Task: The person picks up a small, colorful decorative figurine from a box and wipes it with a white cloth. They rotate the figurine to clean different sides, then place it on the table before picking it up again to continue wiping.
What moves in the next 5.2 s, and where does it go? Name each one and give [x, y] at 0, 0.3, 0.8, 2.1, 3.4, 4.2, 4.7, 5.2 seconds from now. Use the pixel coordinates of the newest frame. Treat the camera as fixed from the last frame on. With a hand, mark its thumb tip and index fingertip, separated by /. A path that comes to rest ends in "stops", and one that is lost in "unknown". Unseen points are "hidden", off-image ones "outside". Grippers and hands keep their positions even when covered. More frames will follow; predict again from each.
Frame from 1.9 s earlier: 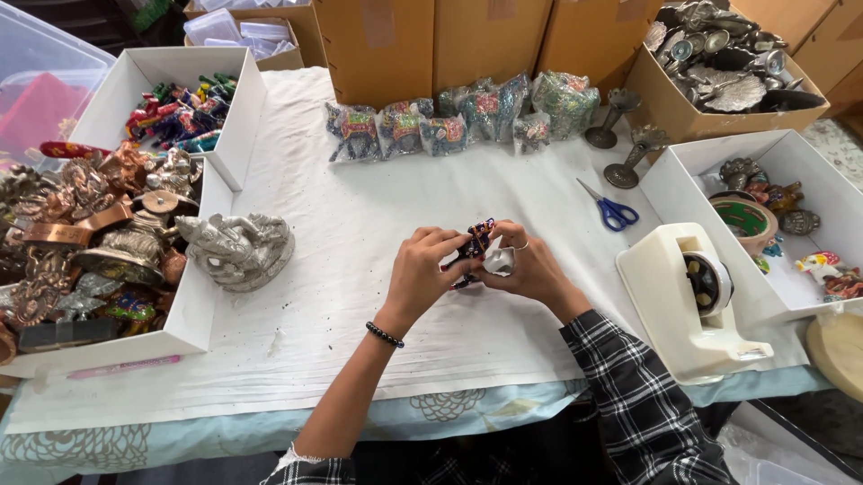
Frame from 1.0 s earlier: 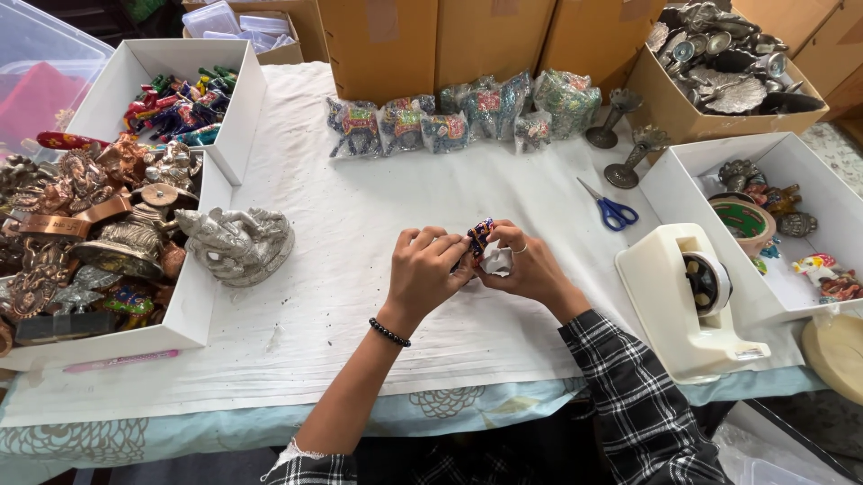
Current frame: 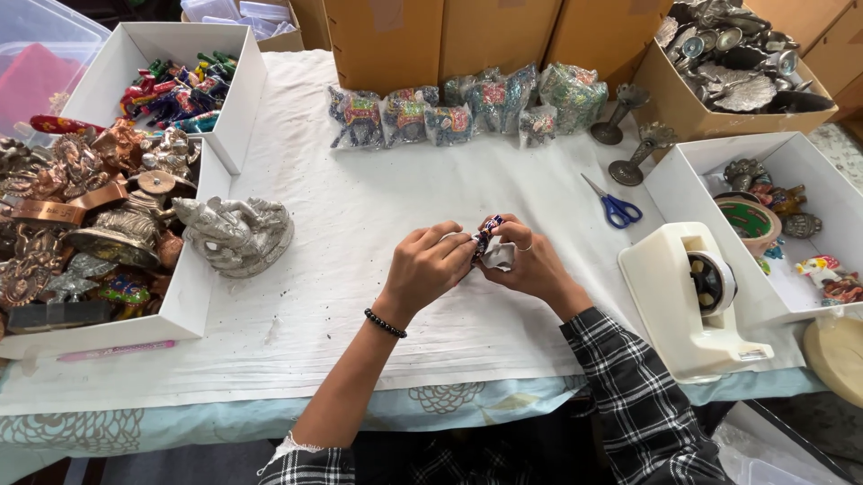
colorful painted horse figurine: [484, 237] [485, 238] [487, 234] [470, 247] [466, 261] stops
left hand: [471, 254]/[471, 244] [472, 255]/[473, 244] [473, 255]/[477, 244] [457, 231]/[461, 228] [96, 303]/[107, 331] [134, 311]/[132, 296] [138, 316]/[138, 303] [131, 309]/[134, 296]
right hand: [480, 265]/[501, 228] [480, 266]/[499, 227] [481, 264]/[498, 226] [481, 267]/[498, 230] [480, 266]/[483, 232] stops

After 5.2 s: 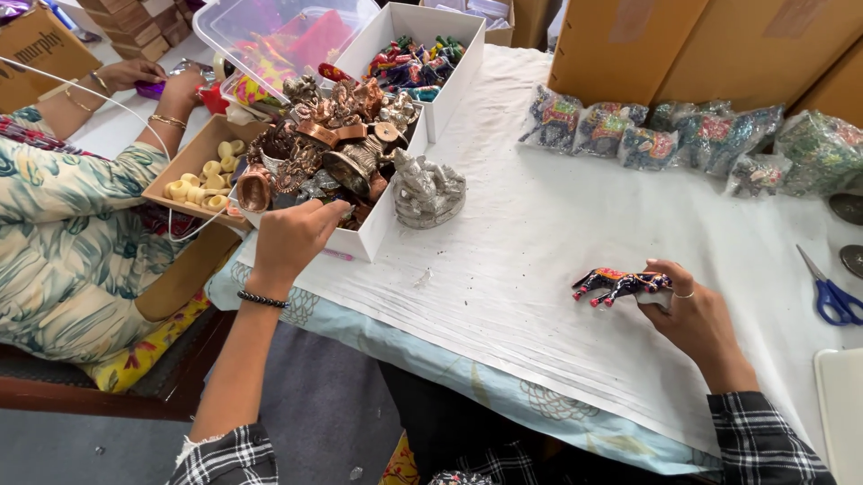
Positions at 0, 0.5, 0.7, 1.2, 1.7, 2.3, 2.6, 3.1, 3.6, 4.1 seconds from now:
small white cloth: [654, 299] [655, 299] [654, 299] [653, 300] [652, 300] [651, 299] [651, 301] [647, 302] [647, 303] [682, 290]
left hand: [341, 216]/[346, 207] [341, 230]/[354, 225] [339, 233]/[354, 223] [338, 244]/[352, 225] [332, 250]/[353, 220] [341, 248]/[359, 224] [338, 251]/[356, 229] [329, 233]/[351, 215] [339, 256]/[357, 236] [578, 313]/[589, 263]
right hand: [639, 299]/[660, 262] [641, 298]/[661, 261] [640, 300]/[661, 261] [638, 301]/[659, 261] [637, 302]/[655, 261] [636, 301]/[653, 259] [639, 300]/[655, 258] [638, 308]/[636, 265] [635, 311]/[629, 269] [659, 285]/[656, 283]

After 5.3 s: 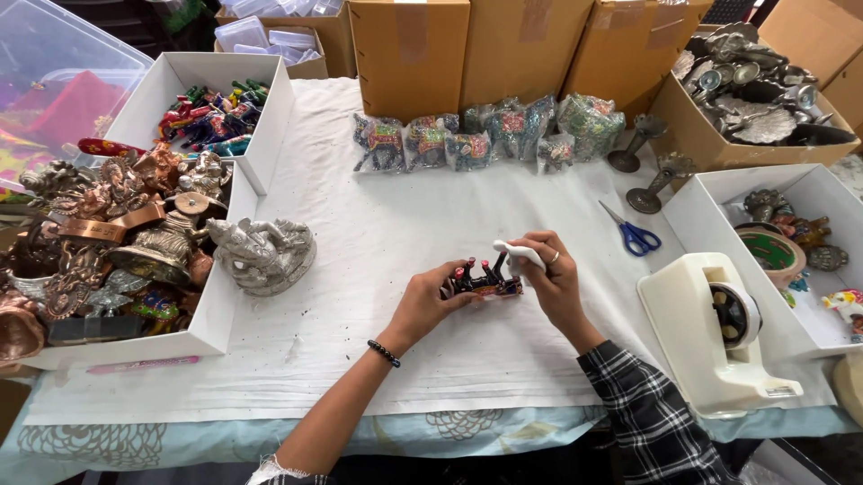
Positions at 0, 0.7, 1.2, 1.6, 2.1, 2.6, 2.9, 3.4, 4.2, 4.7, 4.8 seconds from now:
colorful painted horse figurine: [481, 283] [475, 286] [463, 277] [473, 281] [478, 274] [461, 276] [465, 289] [481, 285] [459, 292] [478, 288] [478, 291]
small white cloth: [520, 255] [500, 280] [473, 282] [492, 260] [506, 268] [487, 261] [468, 265] [495, 245] [473, 283] [503, 266] [503, 272]
left hand: [477, 299]/[467, 262] [476, 302]/[466, 267] [464, 297]/[451, 247] [472, 297]/[470, 266] [461, 277]/[471, 265] [470, 298]/[464, 261] [475, 306]/[473, 280] [476, 309]/[479, 270] [472, 308]/[469, 258] [466, 308]/[474, 267] [466, 306]/[475, 271]
right hand: [522, 259]/[509, 246] [498, 288]/[487, 265] [478, 300]/[465, 276] [498, 275]/[489, 252] [496, 275]/[502, 252] [490, 280]/[492, 246] [479, 274]/[468, 254] [528, 249]/[524, 249] [492, 287]/[481, 265] [512, 262]/[514, 247] [518, 257]/[512, 252]

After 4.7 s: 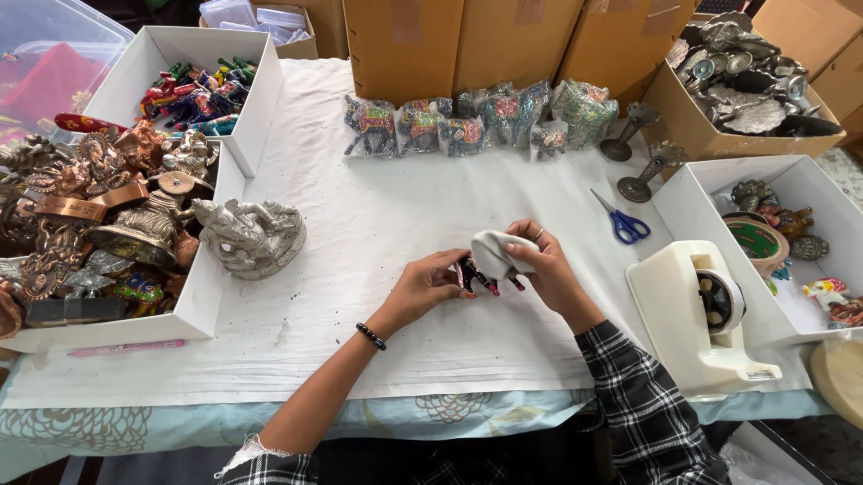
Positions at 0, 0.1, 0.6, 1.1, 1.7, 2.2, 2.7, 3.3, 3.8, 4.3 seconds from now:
colorful painted horse figurine: [475, 273] [475, 276] [487, 271] [482, 262] [469, 263] [478, 257] [464, 258] [463, 249] [465, 249] [457, 261]
small white cloth: [500, 252] [500, 257] [548, 226] [619, 223] [531, 238] [519, 241] [515, 241] [518, 236] [514, 234] [499, 238]
left hand: [463, 293]/[471, 252] [463, 291]/[471, 256] [460, 273]/[467, 260] [459, 268]/[460, 257] [462, 270]/[450, 239] [467, 277]/[467, 262] [470, 282]/[472, 267] [456, 257]/[428, 229] [447, 250]/[440, 223] [443, 250]/[446, 232]
right hand: [509, 247]/[511, 233] [515, 243]/[509, 238] [561, 220]/[550, 206] [617, 222]/[606, 210] [545, 226]/[567, 207] [527, 243]/[530, 214] [550, 237]/[532, 211] [552, 233]/[534, 208] [550, 231]/[532, 205] [572, 221]/[514, 211]

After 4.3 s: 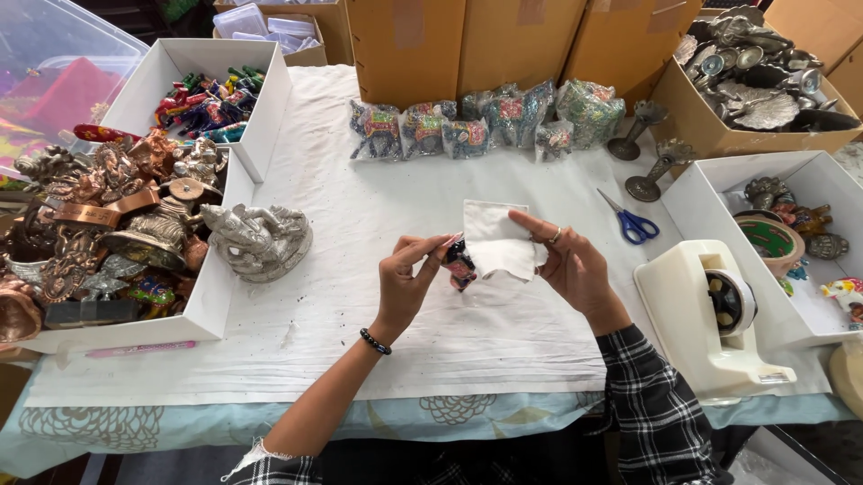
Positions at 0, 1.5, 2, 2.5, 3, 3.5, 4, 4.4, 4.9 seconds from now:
colorful painted horse figurine: [458, 264] [475, 253] [482, 265] [483, 260] [465, 290] [492, 272] [457, 253] [448, 265] [467, 279]
small white cloth: [500, 241] [525, 219] [504, 234] [547, 216] [469, 280] [513, 240] [488, 257] [506, 258] [466, 274]
left hand: [445, 254]/[447, 236] [462, 269]/[468, 260] [463, 272]/[477, 266] [461, 265]/[476, 259] [467, 279]/[472, 286] [475, 286]/[487, 270] [450, 255]/[451, 241] [434, 243]/[457, 237] [439, 242]/[484, 260]
right hand: [573, 223]/[516, 213] [529, 248]/[519, 244] [507, 247]/[501, 231] [545, 221]/[554, 192] [474, 271]/[472, 260] [525, 215]/[514, 238] [491, 250]/[477, 235] [527, 243]/[499, 237] [464, 260]/[451, 248]

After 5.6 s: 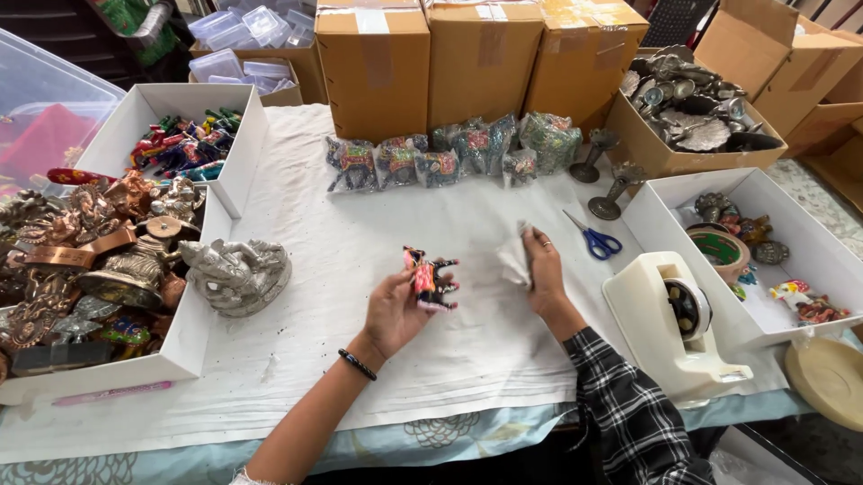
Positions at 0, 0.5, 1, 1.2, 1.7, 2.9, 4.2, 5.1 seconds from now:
colorful painted horse figurine: [427, 280] [452, 259] [446, 301] [464, 303] [420, 290] [477, 352] [452, 336] [449, 328]
small white cloth: [515, 257] [475, 265] [473, 288] [504, 259] [442, 283] [452, 305] [456, 295] [462, 311]
left hand: [417, 274]/[442, 260] [424, 272]/[453, 257] [463, 310]/[468, 286] [463, 308]/[471, 287] [441, 292]/[450, 282] [478, 344]/[470, 336] [463, 316]/[471, 313] [456, 315]/[459, 311]
right hand: [527, 231]/[517, 226] [470, 271]/[461, 259] [483, 259]/[474, 275] [504, 239]/[514, 244] [473, 305]/[470, 301] [446, 292]/[446, 297] [466, 297]/[463, 284] [469, 299]/[453, 278]

